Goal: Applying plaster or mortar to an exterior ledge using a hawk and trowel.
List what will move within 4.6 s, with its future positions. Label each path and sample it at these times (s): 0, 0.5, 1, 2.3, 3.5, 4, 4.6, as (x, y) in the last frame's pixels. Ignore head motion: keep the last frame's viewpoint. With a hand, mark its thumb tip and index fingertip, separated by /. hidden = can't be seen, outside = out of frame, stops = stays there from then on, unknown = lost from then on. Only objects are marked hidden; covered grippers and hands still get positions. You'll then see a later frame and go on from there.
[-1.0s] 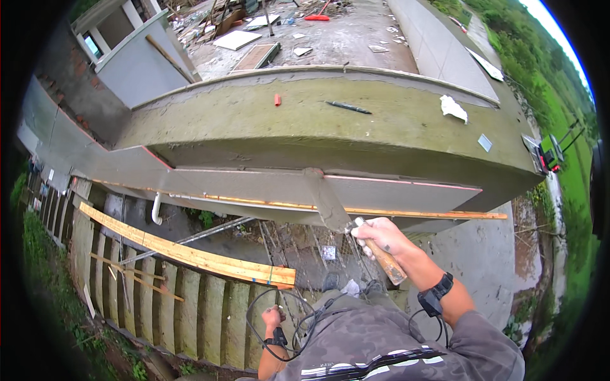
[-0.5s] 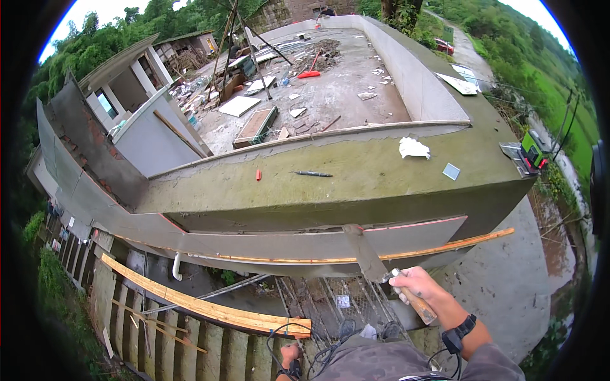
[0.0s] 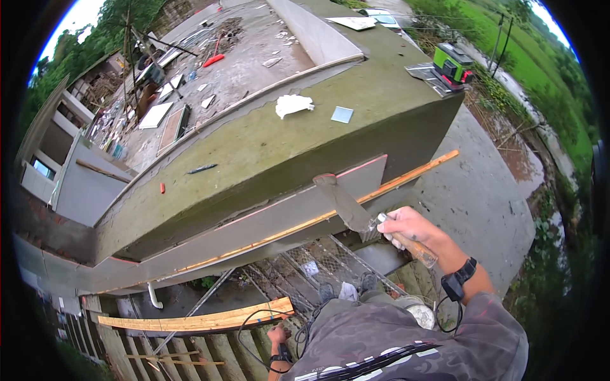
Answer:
steel trowel with wooden handle: (362, 221) (419, 197) (319, 244) (316, 205) (387, 331) outside (355, 370)
left hand: (280, 323)/(282, 326) (278, 315)/(279, 319) (282, 299)/(284, 302) (282, 338)/(284, 340) (258, 281)/(258, 284) (267, 263)/(264, 268) (251, 273)/(246, 276)
right hand: (381, 228)/(384, 232) (434, 212)/(436, 214) (343, 266)/(351, 258) (335, 232)/(333, 222) (366, 355)/(376, 353) outside (340, 371)/(341, 372)

